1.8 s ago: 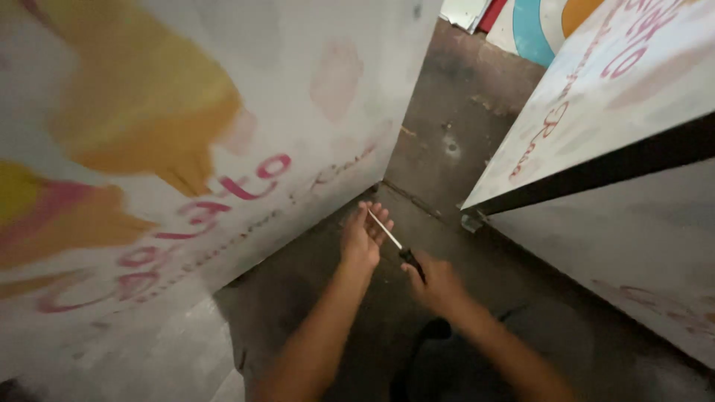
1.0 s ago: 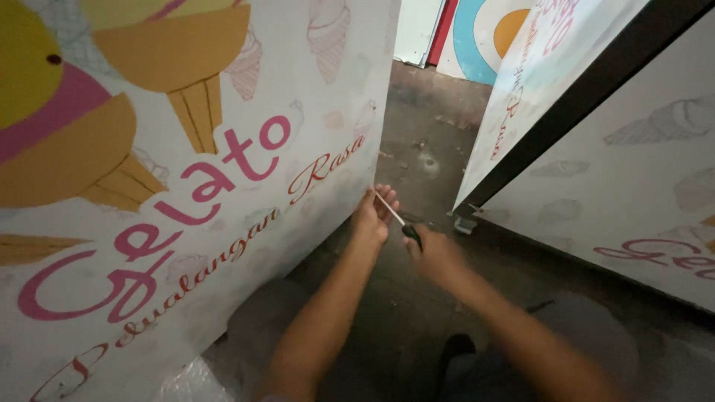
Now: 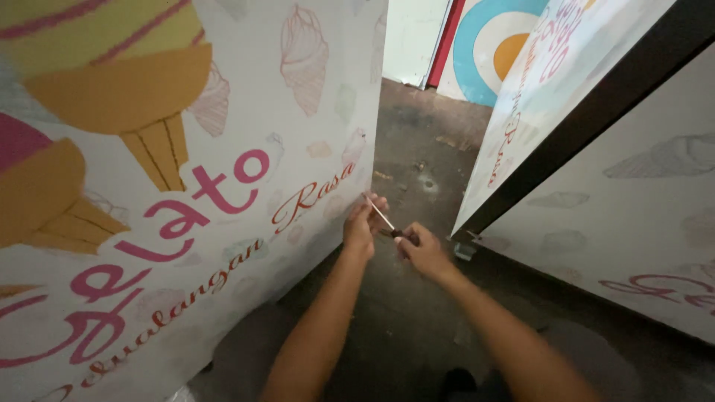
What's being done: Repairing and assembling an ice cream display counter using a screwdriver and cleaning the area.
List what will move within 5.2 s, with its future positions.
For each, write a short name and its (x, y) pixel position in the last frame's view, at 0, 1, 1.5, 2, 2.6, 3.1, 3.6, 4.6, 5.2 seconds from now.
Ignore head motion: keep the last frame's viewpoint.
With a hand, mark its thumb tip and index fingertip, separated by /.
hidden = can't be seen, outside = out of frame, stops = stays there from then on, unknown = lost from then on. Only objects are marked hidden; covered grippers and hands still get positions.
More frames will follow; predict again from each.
black-handled screwdriver: (394, 231) (399, 227) (399, 222) (410, 225) (412, 221) (410, 220) (409, 220) (413, 219) (406, 216)
small metal screw: (364, 194) (365, 188) (367, 183) hidden hidden (377, 181) (378, 180) (381, 183) (370, 182)
left hand: (366, 202)/(371, 196) (383, 205)/(386, 207) (383, 197)/(382, 203) (395, 202)/(398, 203) (392, 201)/(394, 204) (390, 189)/(388, 195) (388, 186)/(388, 191) (392, 189)/(392, 192) (394, 193)/(392, 199)
right hand: (398, 242)/(401, 240) (407, 252)/(416, 228) (404, 245)/(414, 235) (416, 248)/(426, 235) (429, 233)/(429, 231) (417, 229)/(421, 235) (422, 214)/(416, 245) (444, 226)/(439, 245) (425, 227)/(430, 229)

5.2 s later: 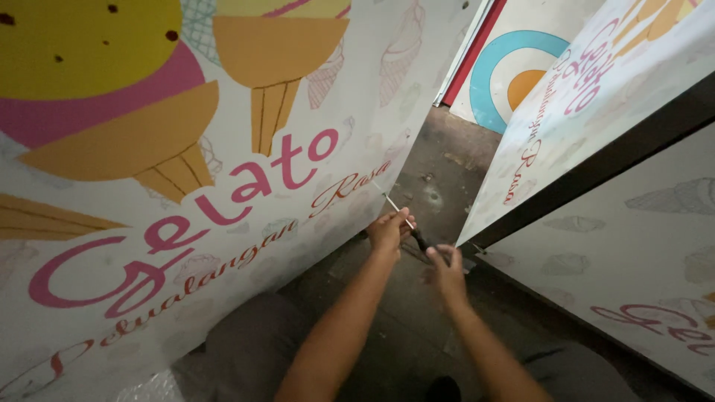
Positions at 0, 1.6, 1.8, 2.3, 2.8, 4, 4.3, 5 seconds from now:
black-handled screwdriver: (416, 233) (415, 236) (426, 263) (399, 324) (423, 374) (561, 318) hidden hidden
left hand: (407, 209)/(404, 214) (393, 225)/(394, 227) (373, 309)/(373, 308) unknown
right hand: (436, 247)/(439, 249) (425, 243)/(421, 248) (430, 278)/(441, 276) (405, 337)/(416, 342) (433, 384)/(429, 398) (565, 312)/(584, 343) unknown

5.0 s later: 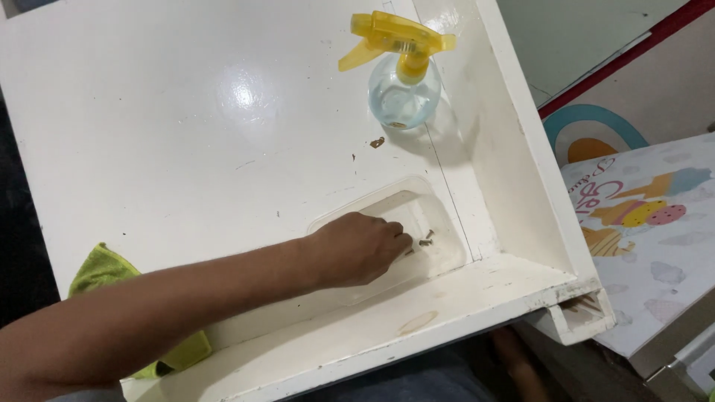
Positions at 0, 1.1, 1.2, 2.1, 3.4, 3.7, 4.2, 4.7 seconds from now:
black-handled screwdriver: hidden outside outside outside outside outside (228, 379) (223, 309)
small metal screw: hidden outside outside outside (272, 390) (263, 398) hidden hidden
left hand: (383, 249)/(393, 247) outside outside outside outside outside (210, 329)/(218, 325) (215, 258)/(222, 253)

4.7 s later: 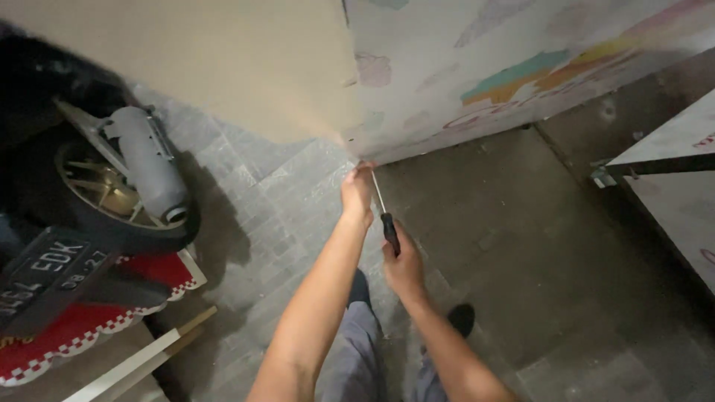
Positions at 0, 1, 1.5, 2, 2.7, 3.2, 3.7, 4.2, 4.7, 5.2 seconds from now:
left hand: (364, 168)/(371, 163) (367, 167)/(371, 162) (372, 173)/(375, 170) (379, 187)/(386, 185) (378, 185)/(376, 184) (381, 181)/(379, 181) (380, 179)/(379, 182) (381, 177)/(379, 182) (379, 173)/(376, 179) (377, 169)/(372, 175)
right hand: (386, 245)/(393, 221) (384, 240)/(392, 221) (405, 232)/(401, 234) (413, 249)/(386, 250) (406, 245)/(397, 247) (426, 243)/(397, 250) (421, 244)/(406, 248) (411, 244)/(411, 245) (422, 244)/(400, 257) (414, 245)/(391, 255)

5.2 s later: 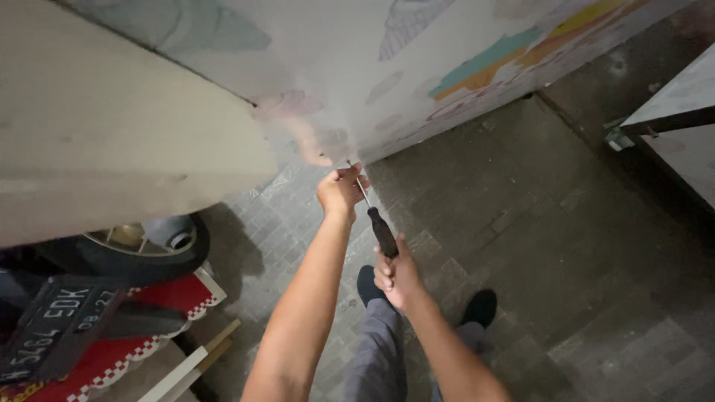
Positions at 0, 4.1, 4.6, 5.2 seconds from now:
black-handled screwdriver: (373, 212) (689, 237) (673, 256) outside
left hand: (355, 164)/(352, 170) outside outside outside
right hand: (403, 234)/(380, 248) (703, 261)/(689, 259) (681, 278)/(697, 282) outside

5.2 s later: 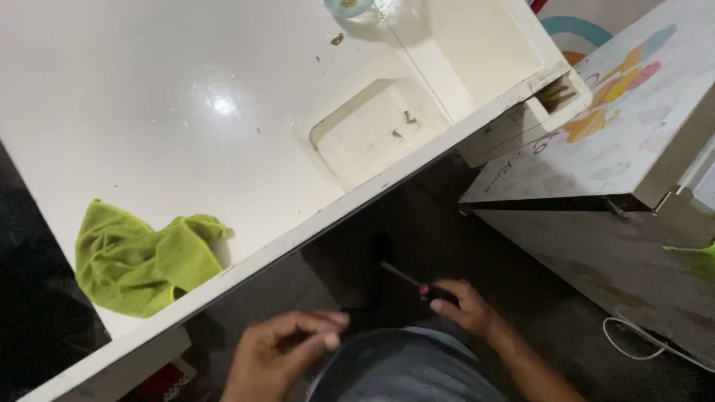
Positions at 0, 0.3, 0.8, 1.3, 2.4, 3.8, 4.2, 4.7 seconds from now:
black-handled screwdriver: (426, 290) (367, 352) outside outside (419, 216) (412, 206) stops
small metal screw: hidden (299, 362) outside outside (397, 181) (390, 175) stops
left hand: (333, 346)/(334, 342) (275, 367)/(283, 356) outside outside (396, 180)/(396, 178) (389, 174)/(391, 173) (394, 184)/(399, 185) (394, 183)/(394, 186)
right hand: (434, 304)/(422, 295) (378, 368)/(371, 348) outside outside (420, 232)/(422, 219) (414, 221)/(415, 206) (425, 212)/(415, 218) (439, 224)/(414, 229)

